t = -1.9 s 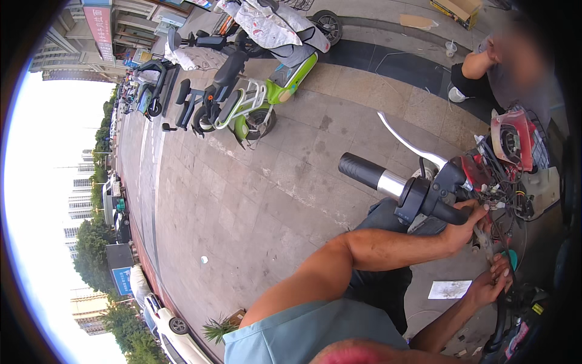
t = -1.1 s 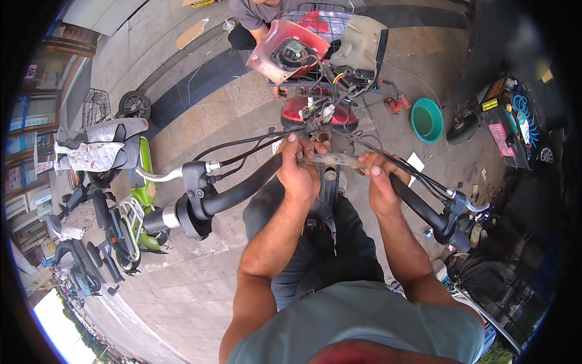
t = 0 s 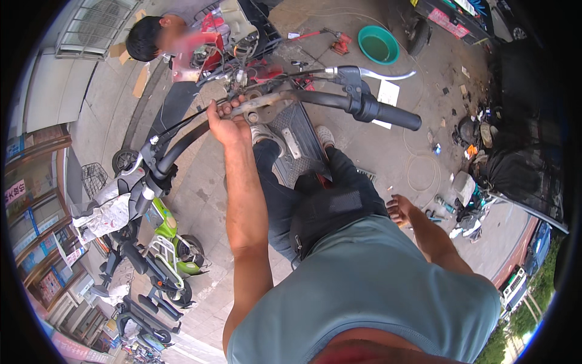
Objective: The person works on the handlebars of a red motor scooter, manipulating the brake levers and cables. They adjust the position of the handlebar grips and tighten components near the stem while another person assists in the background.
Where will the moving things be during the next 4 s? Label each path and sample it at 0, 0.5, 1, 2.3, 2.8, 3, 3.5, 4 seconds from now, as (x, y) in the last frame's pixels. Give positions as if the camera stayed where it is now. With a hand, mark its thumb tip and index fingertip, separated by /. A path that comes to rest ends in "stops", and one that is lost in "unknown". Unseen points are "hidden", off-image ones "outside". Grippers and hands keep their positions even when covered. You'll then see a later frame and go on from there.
left hand: (212, 101)/(221, 112) (214, 102)/(223, 105) (214, 104)/(222, 115) (229, 109)/(246, 112) (230, 105)/(244, 116) stops
right hand: (386, 200)/(384, 210) (394, 197)/(393, 203) (381, 196)/(379, 200) (284, 83)/(283, 91) (290, 83)/(290, 95) (293, 87)/(291, 97) stops

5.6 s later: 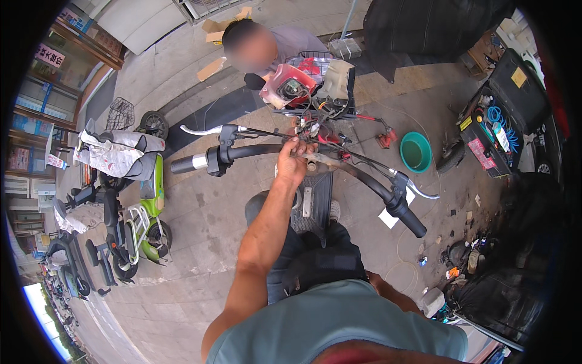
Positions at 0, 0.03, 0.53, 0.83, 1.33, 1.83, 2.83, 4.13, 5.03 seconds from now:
left hand: (295, 138)/(293, 151) (296, 138)/(293, 151) (295, 136)/(291, 149) (289, 137)/(286, 151) (298, 131)/(294, 144) (300, 136)/(297, 149) (290, 145)/(291, 161) (292, 147)/(289, 160) (289, 139)/(288, 140)
right hand: (363, 269)/(359, 277) (362, 269)/(359, 277) (358, 255)/(354, 256) (369, 299)/(365, 301) outside/(119, 363) (338, 189)/(345, 174) (342, 159)/(344, 168) (341, 166)/(348, 176) (334, 165)/(342, 170)

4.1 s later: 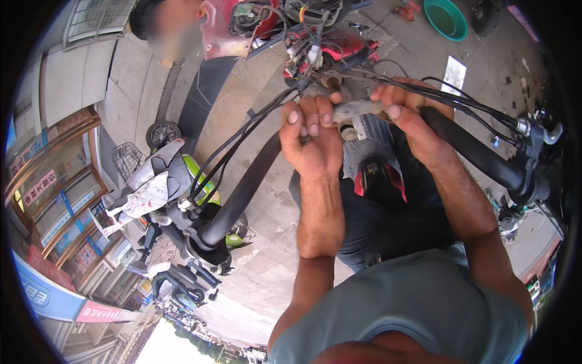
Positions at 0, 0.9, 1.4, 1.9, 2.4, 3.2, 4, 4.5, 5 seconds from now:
black scooter handlebar with brake levers and cables: (352, 110) (343, 112) (342, 114) (342, 114) (342, 114) (342, 114) (331, 140) (336, 113) (344, 112)
left hand: (292, 115)/(302, 132) (285, 88)/(287, 85) (288, 91)/(290, 88) (288, 101)/(281, 96) (281, 91)/(286, 83) (264, 129)/(258, 116) (206, 224)/(165, 192) (206, 204)/(182, 189) (203, 207)/(165, 189)
right hand: (391, 109)/(409, 122) (379, 116)/(395, 119) (368, 89)/(356, 73) (315, 78)/(313, 66) (309, 67)/(307, 55) (428, 193)/(424, 179) (503, 154)/(517, 102) (452, 225)/(472, 219) (212, 168)/(207, 153)

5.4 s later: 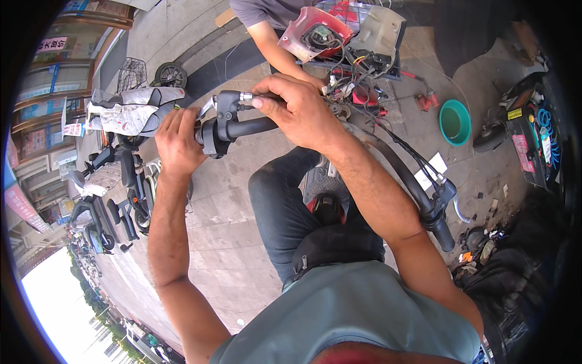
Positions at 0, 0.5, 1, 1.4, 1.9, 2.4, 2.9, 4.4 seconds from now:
black scooter handlebar with brake levers and cables: (350, 129) (344, 131) (337, 127) (331, 113) (323, 92) (314, 92) (318, 88) (353, 102)
left hand: (211, 128)/(198, 111) (191, 141)/(189, 83) (247, 100)/(248, 92) (247, 115)/(244, 106) (238, 131)/(240, 112) (232, 139)/(233, 118) (232, 134)/(236, 118) (203, 127)/(188, 107)
right hand: (252, 101)/(256, 94) (243, 98)/(256, 91) (266, 95)/(271, 91) (261, 107)/(263, 107) (261, 128)/(265, 116) (258, 127)/(268, 124) (256, 125)/(267, 122) (381, 118)/(365, 98)

